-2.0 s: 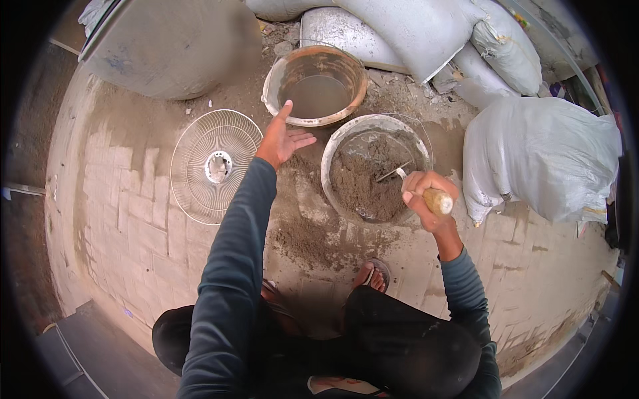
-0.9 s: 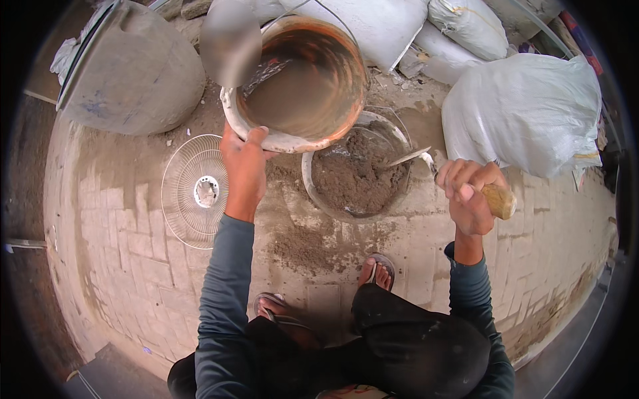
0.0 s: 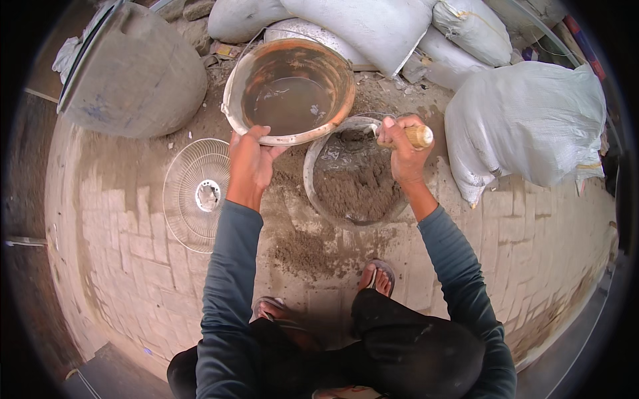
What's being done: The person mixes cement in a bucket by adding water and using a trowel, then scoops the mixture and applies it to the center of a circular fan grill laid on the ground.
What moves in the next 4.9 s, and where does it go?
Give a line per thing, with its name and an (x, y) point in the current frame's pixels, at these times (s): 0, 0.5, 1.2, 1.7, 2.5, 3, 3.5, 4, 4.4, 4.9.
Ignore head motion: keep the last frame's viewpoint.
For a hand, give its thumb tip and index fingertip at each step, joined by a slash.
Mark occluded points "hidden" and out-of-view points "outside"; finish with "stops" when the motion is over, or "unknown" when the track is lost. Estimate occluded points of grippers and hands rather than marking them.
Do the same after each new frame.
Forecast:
orange plastic bucket: (289, 92) (275, 99) (272, 103) stops
gray cement-coated bucket: (358, 173) (358, 173) (351, 174) (356, 185) (366, 183) (371, 182) (367, 190) stops
trowel with wooden handle: (377, 131) (392, 175) (380, 175) (379, 179) (392, 165) (398, 188) (405, 167) (405, 195) (390, 201) (385, 162)
left hand: (263, 127)/(259, 115) (267, 124)/(268, 121) (299, 166)/(307, 163) (312, 190)/(315, 189) (330, 162)/(327, 154) (334, 155)/(332, 146) (333, 166)/(332, 154) (334, 170)/(330, 158) (338, 169)/(336, 157) (330, 168)/(329, 158)
right hand: (390, 126)/(398, 134) (419, 189)/(435, 199) (403, 183)/(419, 190) (412, 186)/(408, 177) (399, 178)/(408, 173) (416, 215)/(419, 203) (419, 188)/(426, 184) (415, 222)/(426, 208) (416, 227)/(414, 213) (405, 175)/(409, 171)

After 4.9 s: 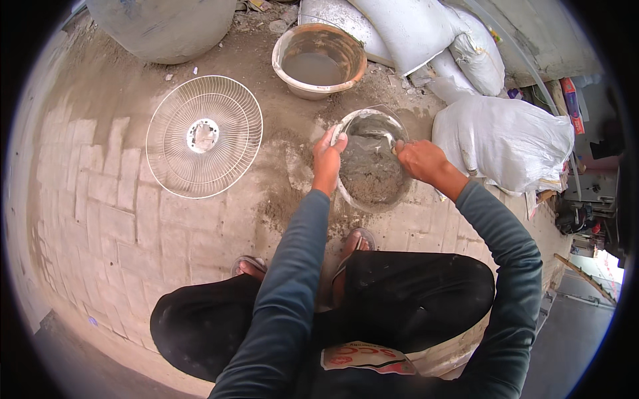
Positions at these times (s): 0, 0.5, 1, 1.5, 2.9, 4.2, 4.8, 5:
gray cement-coated bucket: (371, 160) (378, 161) (377, 162) (374, 161) (359, 154) (356, 149) (354, 145) (359, 144)
trowel with wooden handle: (391, 141) (399, 168) (409, 158) (402, 176) (401, 166) (393, 134) (409, 114) (361, 113)
left hand: (342, 134)/(336, 127) (348, 136)/(341, 127) (354, 138)/(348, 129) (349, 137)/(341, 129) (336, 117)/(336, 113) (309, 155)/(310, 144) (322, 187)/(318, 181) (344, 194)/(334, 186)
right hand: (406, 155)/(409, 152) (414, 189)/(413, 183) (413, 175)/(418, 170) (400, 194)/(409, 194) (418, 188)/(415, 183) (417, 137)/(425, 147) (439, 114)/(443, 122) (376, 107)/(384, 114)

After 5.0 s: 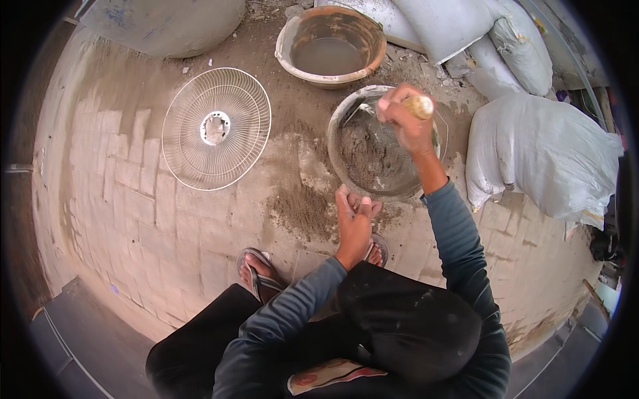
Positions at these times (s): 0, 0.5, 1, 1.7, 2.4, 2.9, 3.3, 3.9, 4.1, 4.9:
gray cement-coated bucket: (383, 143) (372, 144) (371, 148) (365, 144) (367, 144) (368, 142) (375, 152) stops
trowel with wooden handle: (373, 110) (404, 150) (348, 130) (420, 115) (399, 146) (383, 110) (408, 157) (366, 139) (399, 150) (395, 148)
left hand: (361, 198)/(352, 187) (320, 152)/(321, 141) (358, 196)/(321, 171) (331, 177)/(311, 137) (333, 177)/(307, 138) (329, 167)/(310, 143) (329, 142)/(323, 116) (325, 159)/(316, 135) (325, 145)/(319, 122) (325, 146)/(318, 130)
right hand: (393, 102)/(403, 110) (430, 158)/(439, 167) (352, 129)/(367, 135) (464, 116)/(463, 129) (419, 158)/(432, 170) (398, 103)/(403, 118) (429, 174)/(439, 186) (377, 145)/(396, 150) (418, 171)/(432, 182) (410, 159)/(416, 159)

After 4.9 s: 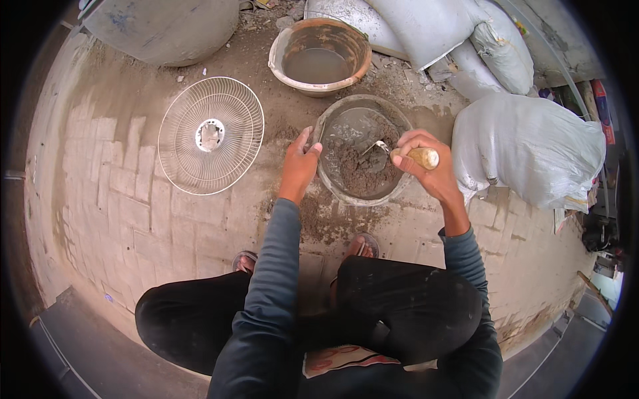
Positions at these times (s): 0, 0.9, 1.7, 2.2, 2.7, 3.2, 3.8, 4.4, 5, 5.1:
gray cement-coated bucket: (363, 151) (374, 153) (382, 156) (383, 157) (383, 157) (383, 159) (373, 159) (369, 158) (374, 157) (367, 158)
trowel with wooden handle: (384, 147) (400, 153) (422, 138) (406, 175) (425, 152) (406, 179) (406, 185) (397, 180) (410, 171) (407, 182)
left hand: (318, 148)/(311, 133) (343, 131)/(344, 124) (349, 134)/(349, 127) (353, 136)/(357, 129) (348, 137)/(350, 129) (351, 137)/(355, 129) (339, 143)/(342, 136) (325, 143)/(334, 137) (331, 142)/(339, 137) (327, 144)/(336, 141)
right hand: (398, 156)/(404, 156) (401, 176)/(408, 168) (423, 155)/(434, 152) (410, 199)/(419, 191) (421, 171)/(430, 166) (411, 201)/(417, 197) (398, 186)/(408, 194) (405, 210)/(407, 203) (410, 186)/(418, 183) (405, 193)/(416, 195)

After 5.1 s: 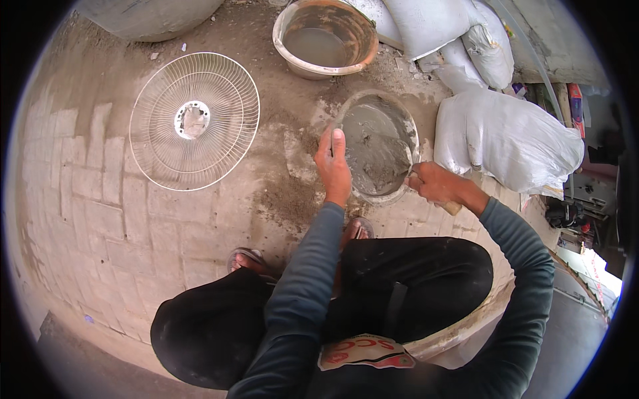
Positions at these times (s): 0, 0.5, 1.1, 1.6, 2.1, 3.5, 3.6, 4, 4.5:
trowel with wooden handle: (410, 170) (416, 159) (405, 163) (396, 149) (392, 144) (423, 165) (421, 160) (415, 155) (406, 147)
left hand: (338, 131)/(341, 127) (329, 129)/(333, 126) (331, 130)/(336, 126) (326, 130)/(331, 128) (334, 127)/(339, 124) (327, 130)/(331, 128) (321, 130)/(324, 128) (329, 128)/(334, 129) (330, 128)/(335, 128)
right hand: (410, 180)/(417, 181) (433, 186)/(430, 180) (403, 172)/(412, 178) (411, 142)/(403, 150) (399, 169)/(397, 164) (434, 157)/(427, 176) (432, 159)/(434, 178) (433, 183)/(431, 177) (410, 166)/(415, 163)

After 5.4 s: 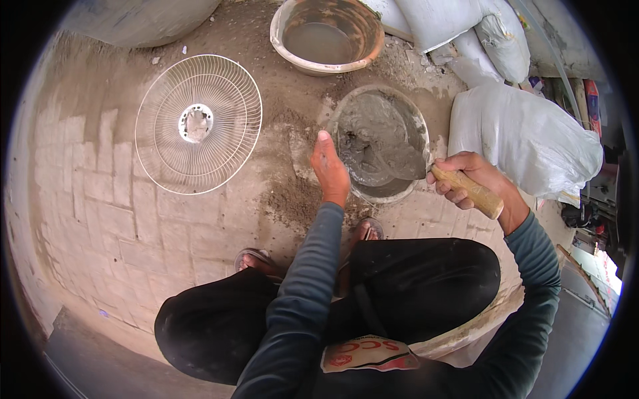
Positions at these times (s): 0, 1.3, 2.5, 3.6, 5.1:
trowel with wooden handle: (427, 168) (438, 117) (447, 114) (437, 167) (393, 147)
left hand: (321, 131)/(332, 154) (319, 131)/(330, 130) (322, 130)/(330, 126) (304, 121)/(313, 117) (240, 169)/(254, 170)
right hand: (440, 160)/(436, 182) (458, 149)/(457, 148) (464, 143)/(462, 141) (421, 190)/(427, 179) (407, 177)/(402, 169)

